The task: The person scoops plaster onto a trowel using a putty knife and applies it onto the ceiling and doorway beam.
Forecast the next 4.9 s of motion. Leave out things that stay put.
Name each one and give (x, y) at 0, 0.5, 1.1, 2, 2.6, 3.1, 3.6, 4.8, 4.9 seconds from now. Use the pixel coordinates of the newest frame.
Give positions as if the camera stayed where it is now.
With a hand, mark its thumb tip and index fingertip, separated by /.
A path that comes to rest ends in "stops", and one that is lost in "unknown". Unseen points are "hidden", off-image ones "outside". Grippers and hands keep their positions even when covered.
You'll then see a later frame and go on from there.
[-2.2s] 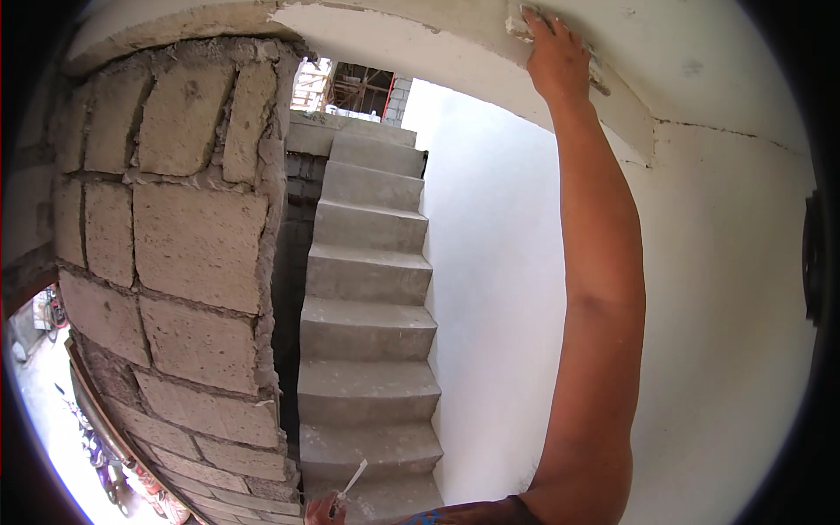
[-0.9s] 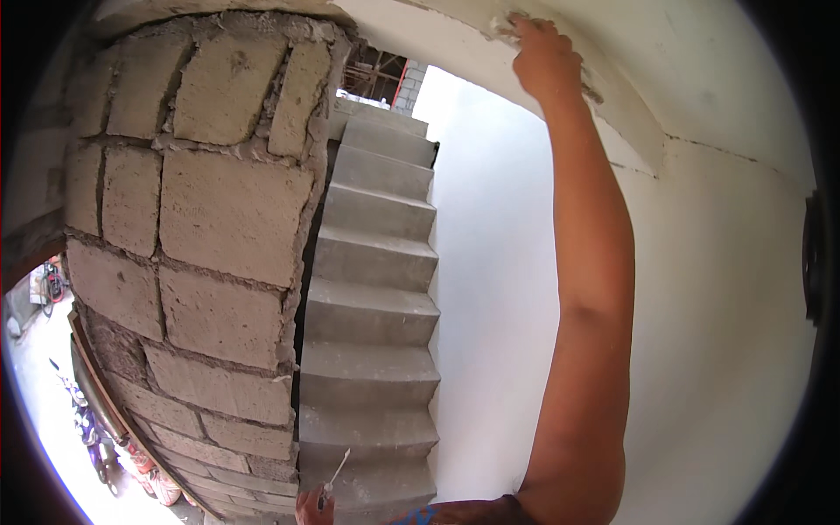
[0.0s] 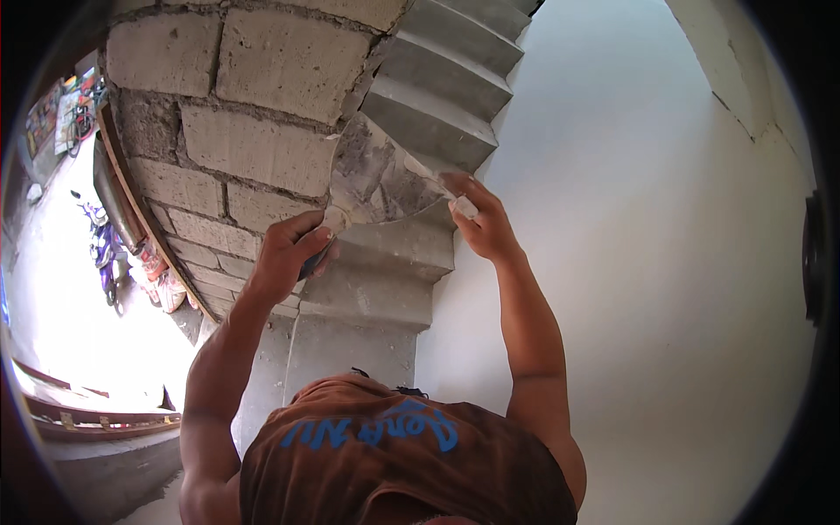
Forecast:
putty knife with blue handle: (354, 197) (432, 80) (759, 86) (585, 169) (402, 260) (301, 384) (334, 342) (320, 420) (325, 436)
flat rectangular plastering trowel: (430, 177) (421, 297) (420, 321) (439, 313) (424, 317) (372, 337) (376, 321) (322, 301) (315, 313)
left hand: (326, 223)/(340, 224) (390, 122)/(395, 80) (750, 100)/(759, 92) (743, 91)/(747, 79) (388, 289)/(396, 284) (303, 410)/(315, 403) (328, 375)/(316, 354) (341, 425)/(341, 425) (343, 440)/(343, 440)
right hand: (451, 209)/(440, 182) (428, 305)/(428, 293) (428, 323)/(427, 313) (443, 311)/(441, 304) (440, 305)/(422, 302) (384, 319)/(361, 320) (384, 299)/(364, 305) (337, 283)/(320, 291) (330, 297)/(314, 307)

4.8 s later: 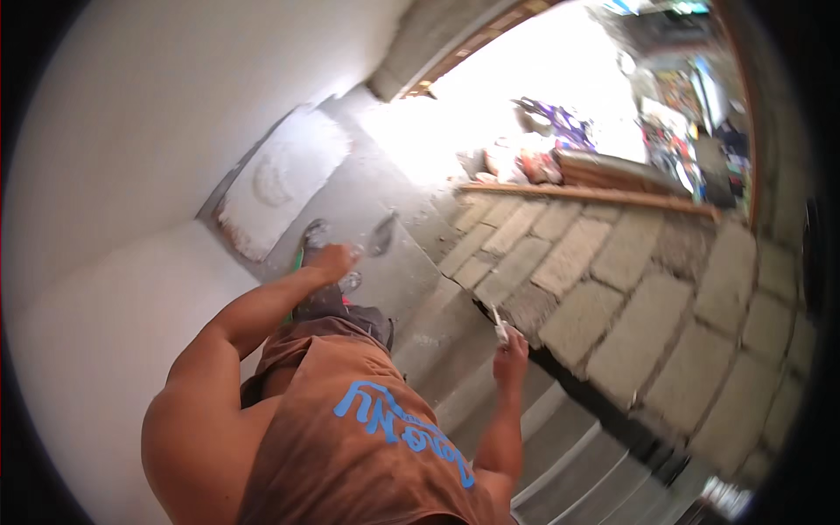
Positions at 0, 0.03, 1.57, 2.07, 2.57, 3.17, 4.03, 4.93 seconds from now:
putty knife with blue handle: (374, 241) (350, 231) (261, 209) (220, 188) (195, 178) (203, 153) (442, 173) (539, 408)
flat rectangular plastering trowel: (499, 324) (485, 309) (268, 168) (260, 138) (271, 64) (313, 125) (463, 228) (564, 461)
left hand: (358, 260)/(352, 257) (337, 247)/(331, 246) (258, 229)/(266, 233) (216, 222)/(232, 227) (179, 239)/(206, 234) (179, 203)/(203, 215) (400, 180)/(440, 146) (543, 381)/(523, 392)
right hand: (508, 346)/(511, 328) (493, 331)/(493, 312) (277, 170)/(267, 161) (281, 144)/(258, 125) (284, 80)/(268, 66) (339, 85)/(299, 88) (512, 237)/(499, 209) (549, 469)/(562, 471)

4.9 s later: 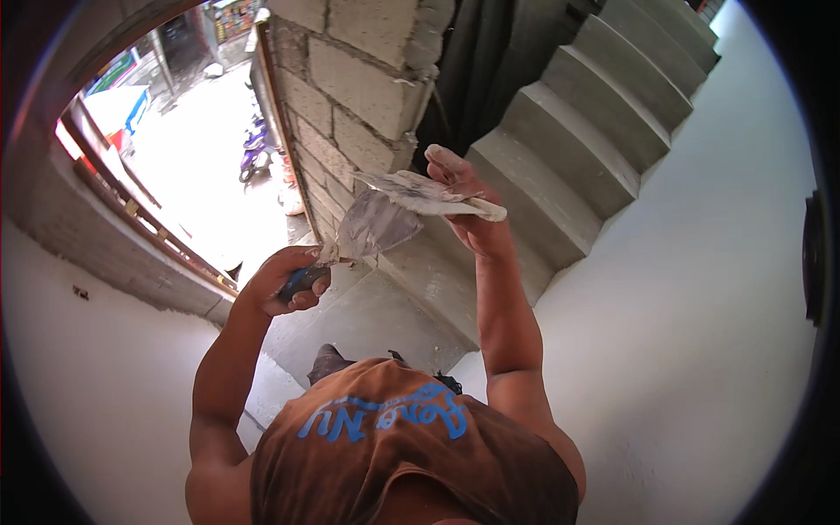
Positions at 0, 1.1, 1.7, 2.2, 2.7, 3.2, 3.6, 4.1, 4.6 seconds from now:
putty knife with blue handle: (361, 236) hidden hidden hidden hidden (524, 199) (467, 222) (514, 203) (560, 208)
flat rectangular plastering trowel: (428, 196) (477, 292) (488, 315) (485, 322) (503, 316) (516, 262) (571, 261) (583, 269) (572, 259)
right hand: (442, 212)/(447, 193) (473, 295)/(478, 286) (487, 317)/(489, 313) (480, 325)/(482, 320) (520, 321)/(525, 315) (546, 277)/(531, 247) (599, 288)/(596, 254) (580, 307)/(584, 277) (563, 264)/(575, 252)

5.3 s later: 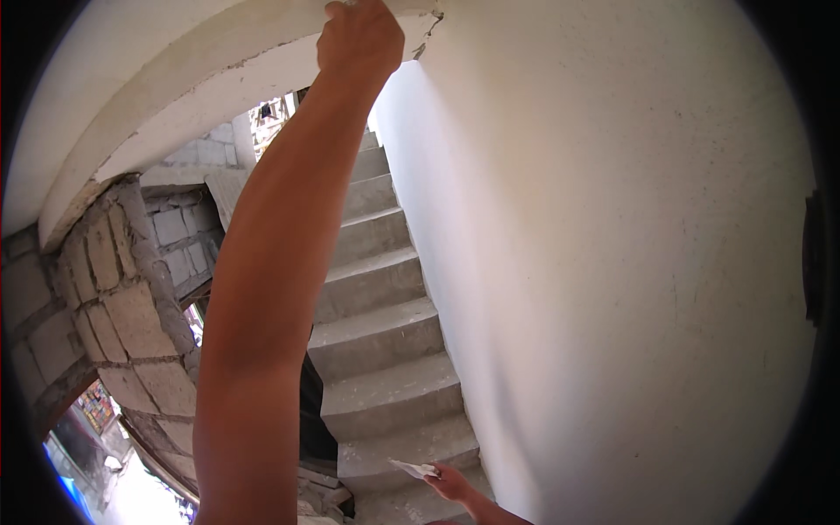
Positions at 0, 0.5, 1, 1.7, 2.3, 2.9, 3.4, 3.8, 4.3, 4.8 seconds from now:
putty knife with blue handle: (349, 3) hidden hidden (348, 424) (316, 472) (377, 497) (393, 498) (376, 476) (323, 427) (312, 465)
flat rectangular plastering trowel: (416, 470) (428, 475) (433, 470) (389, 433) (292, 58) outside outside (371, 24) (347, 416) (387, 425)
left hand: (367, 22)/(351, 0) (372, 11)/outside (375, 21)/(366, 29) (316, 442)/(320, 420) (308, 495)/(306, 480) (360, 508)/(360, 497) (374, 507)/(376, 498) (370, 498)/(372, 489) (308, 446)/(325, 442) (298, 490)/(316, 488)
right hand: (424, 477)/(423, 470) (436, 482)/(435, 476) (438, 474)/(439, 469) (406, 407)/(387, 404) (319, 85)/(274, 42) outside outside (394, 33)/(360, 19) (350, 428)/(334, 398) (405, 442)/(391, 423)

